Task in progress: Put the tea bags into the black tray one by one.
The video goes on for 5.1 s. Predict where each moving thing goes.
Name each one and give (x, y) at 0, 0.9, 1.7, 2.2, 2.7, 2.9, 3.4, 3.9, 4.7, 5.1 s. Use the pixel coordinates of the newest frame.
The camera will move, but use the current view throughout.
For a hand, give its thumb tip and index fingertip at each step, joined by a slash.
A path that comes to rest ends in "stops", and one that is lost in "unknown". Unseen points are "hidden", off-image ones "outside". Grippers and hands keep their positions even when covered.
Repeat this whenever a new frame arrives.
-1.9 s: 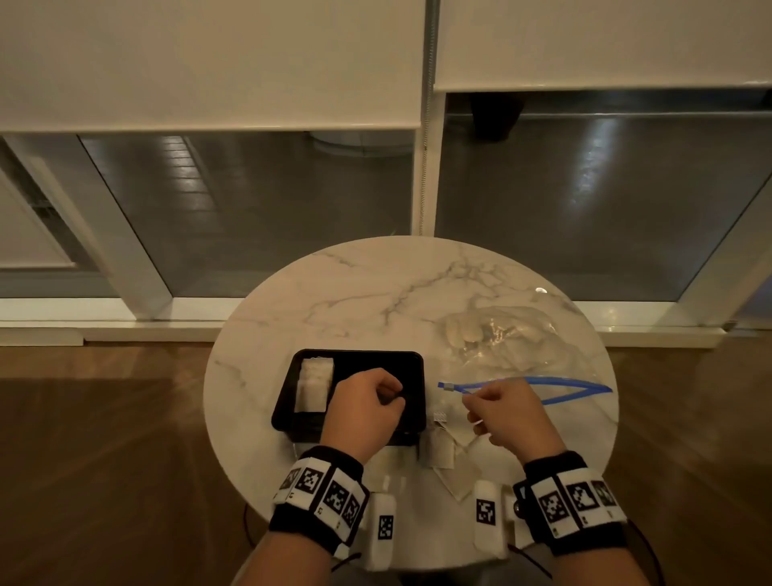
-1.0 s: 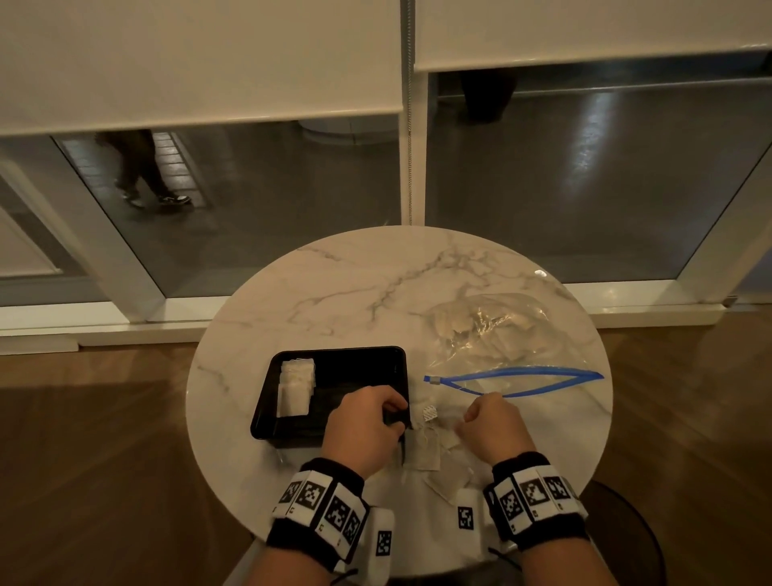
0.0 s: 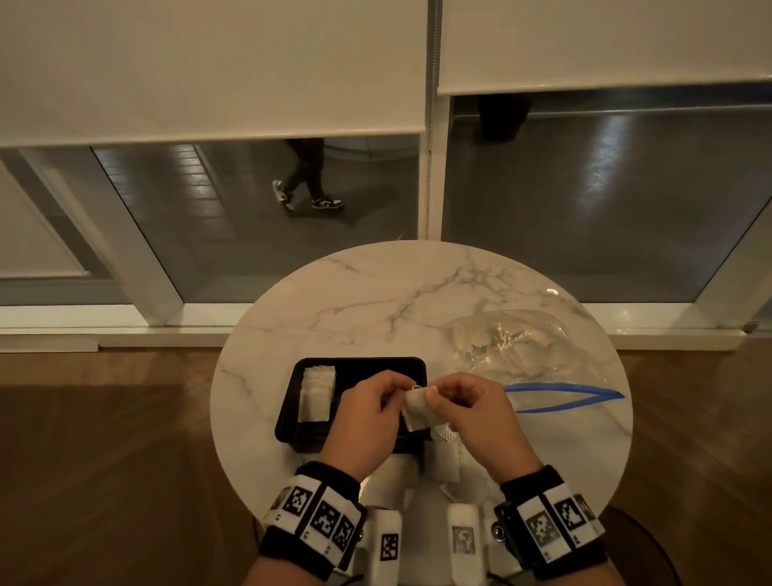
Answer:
white tea bag: (419, 408) (412, 406) (391, 408) (386, 397) (337, 404) (323, 410) (311, 417) stops
left hand: (403, 390)/(418, 385) (402, 392)/(411, 388) (392, 398)/(399, 392) (380, 388)/(383, 383) (285, 411)/(275, 395) (280, 415)/(279, 407) (281, 416)/(279, 410) (281, 415)/(279, 410) (286, 404)/(279, 400) (391, 419)/(394, 406)
right hand: (426, 392)/(426, 390) (418, 394)/(417, 395) (403, 396)/(401, 394) (400, 402)/(400, 403) (348, 403)/(350, 401) (329, 407)/(334, 408) (321, 413)/(323, 416) (332, 411)/(329, 416) (364, 375)/(361, 383) (454, 400)/(450, 409)

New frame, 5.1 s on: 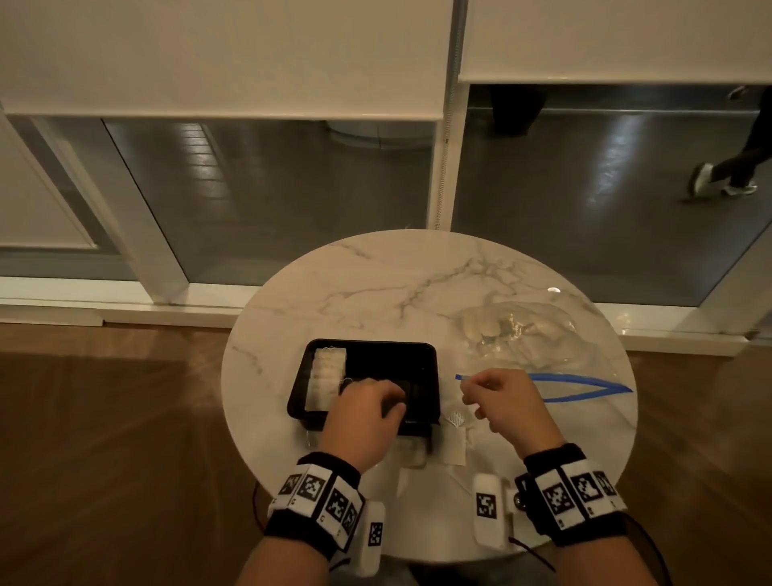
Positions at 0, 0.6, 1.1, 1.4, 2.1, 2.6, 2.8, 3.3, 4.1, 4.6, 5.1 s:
white tea bag: (454, 445) (454, 445) (452, 452) (449, 449) (456, 400) (451, 396) (446, 395) (436, 391) (414, 401) (384, 382) (329, 392)
left hand: (404, 400)/(406, 388) (412, 414)/(423, 416) (413, 413)/(424, 415) (413, 414)/(424, 416) (430, 386)/(437, 380) (433, 396)/(438, 390) (429, 394)/(434, 387) (426, 388)/(430, 376) (402, 371)/(416, 367) (374, 369)/(377, 366) (284, 392)/(278, 378)
right hand: (467, 385)/(463, 394) (456, 440)/(472, 432) (456, 434)/(461, 431) (446, 437)/(456, 437) (460, 393)/(468, 392) (455, 388)/(456, 386) (457, 380)/(456, 382) (449, 385)/(450, 390) (422, 391)/(420, 397) (394, 381)/(391, 384) (341, 383)/(344, 390)

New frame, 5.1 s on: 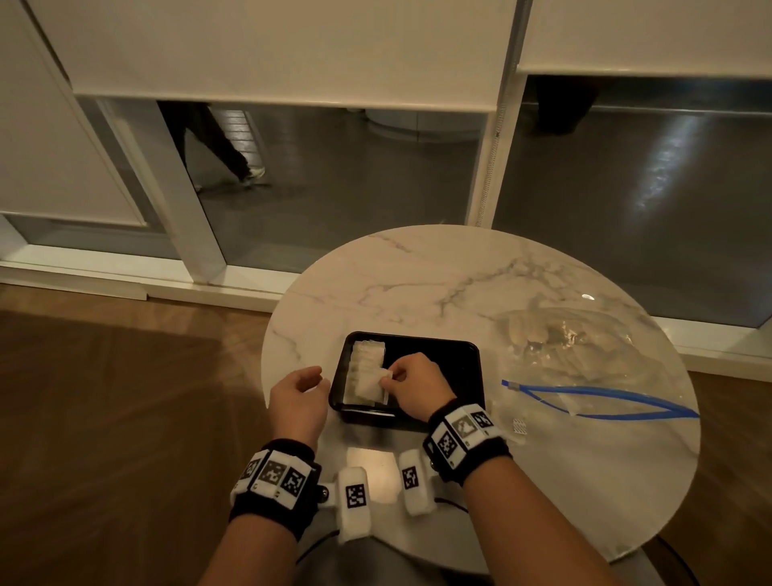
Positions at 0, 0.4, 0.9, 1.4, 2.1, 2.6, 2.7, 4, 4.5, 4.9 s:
white tea bag: (372, 385) (358, 395) (358, 396) (362, 397) (368, 399) stops
white tea bag: hidden hidden hidden hidden (487, 442) (507, 437) (516, 427) (454, 370) (409, 368) (403, 364)
left hand: (323, 381)/(319, 366) (329, 387)/(330, 375) (328, 382)/(325, 370) (378, 360)/(375, 358) (461, 416)/(471, 407) (463, 415)/(473, 408) (471, 404)/(477, 397) (417, 388)/(419, 372) (405, 413)/(359, 359) (408, 415)/(363, 357)
right hand: (381, 377)/(384, 385) (364, 399)/(372, 388) (366, 389)/(376, 380) (462, 352)/(467, 357) (491, 425)/(482, 416) (498, 422)/(501, 430) (505, 413)/(509, 421) (462, 373)/(462, 365) (420, 380)/(416, 375) (413, 363)/(422, 372)

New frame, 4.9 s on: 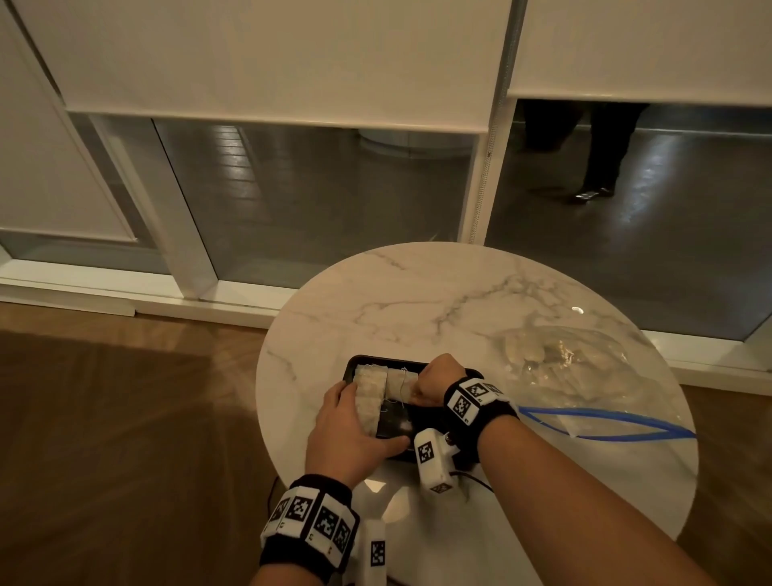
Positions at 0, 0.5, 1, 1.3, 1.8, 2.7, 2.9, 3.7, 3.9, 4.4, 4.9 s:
white tea bag: hidden hidden hidden hidden hidden (511, 412) (498, 418) (470, 432) (472, 444) (459, 410) (464, 408)
left hand: (408, 439)/(361, 379) (407, 437)/(358, 379) (424, 416)/(407, 388) (461, 445)/(463, 435) (453, 443)/(461, 440) (465, 400)/(464, 377) (485, 415)/(487, 388) (461, 414)/(463, 410) (465, 429)/(464, 406) (446, 398)/(446, 389) (450, 402)/(446, 398)
right hand: (411, 384)/(420, 392) (427, 390)/(428, 384) (492, 379)/(487, 385) (515, 434)/(512, 443) (509, 452)/(524, 427) (526, 414)/(517, 407) (505, 417)/(500, 409) (504, 409)/(497, 395) (522, 394)/(514, 383) (517, 411)/(512, 404) (482, 415)/(482, 420)

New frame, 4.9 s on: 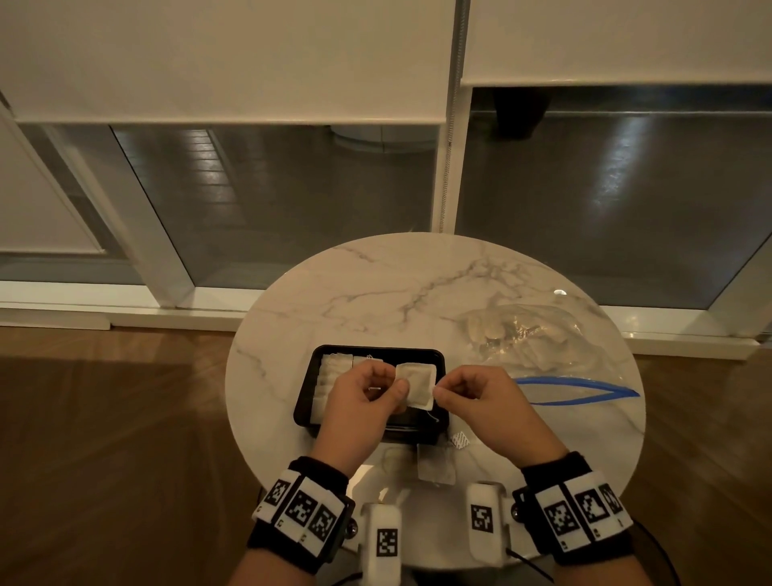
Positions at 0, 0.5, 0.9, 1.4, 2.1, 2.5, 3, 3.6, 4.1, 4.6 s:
white tea bag: (415, 385) (417, 379) (406, 409) (385, 390) (366, 379) stops
left hand: (404, 381)/(400, 378) (404, 386)/(398, 375) (411, 396)/(418, 369) (386, 385)/(391, 377) (336, 411)/(312, 374) (337, 410)/(311, 374) (337, 410)/(308, 372) (354, 393)/(343, 374) (432, 433)/(434, 419) (417, 425)/(417, 411)
right hand: (433, 391)/(432, 395) (439, 382)/(436, 389) (425, 400)/(424, 408) (400, 390)/(399, 392) (378, 385)/(380, 386) (378, 381)/(377, 373) (386, 376)/(391, 369) (472, 384)/(469, 390) (488, 429)/(498, 402) (457, 425)/(464, 406)

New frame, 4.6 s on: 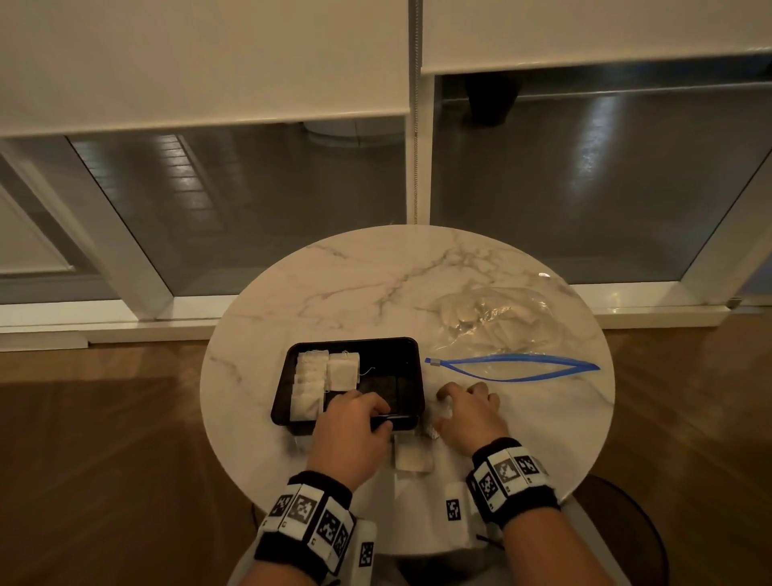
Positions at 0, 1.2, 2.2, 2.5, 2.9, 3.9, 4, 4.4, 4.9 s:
white tea bag: hidden (443, 429) (409, 364) (402, 370) (387, 394) (371, 377) (360, 384) (344, 385) (340, 385)
left hand: (391, 416)/(391, 403) (391, 410)/(389, 398) (396, 385)/(399, 383) (384, 380)/(386, 378) (372, 381)/(381, 382) (317, 403)/(292, 371) (318, 408)/(291, 377) (320, 409)/(292, 380) (317, 409)/(285, 377)
right hand: (432, 413)/(440, 393) (439, 426)/(457, 409) (410, 374)/(423, 346) (395, 382)/(405, 355) (392, 386)/(391, 388) (383, 375)/(379, 375) (370, 379)/(367, 380) (356, 382)/(353, 374) (348, 389)/(352, 375)

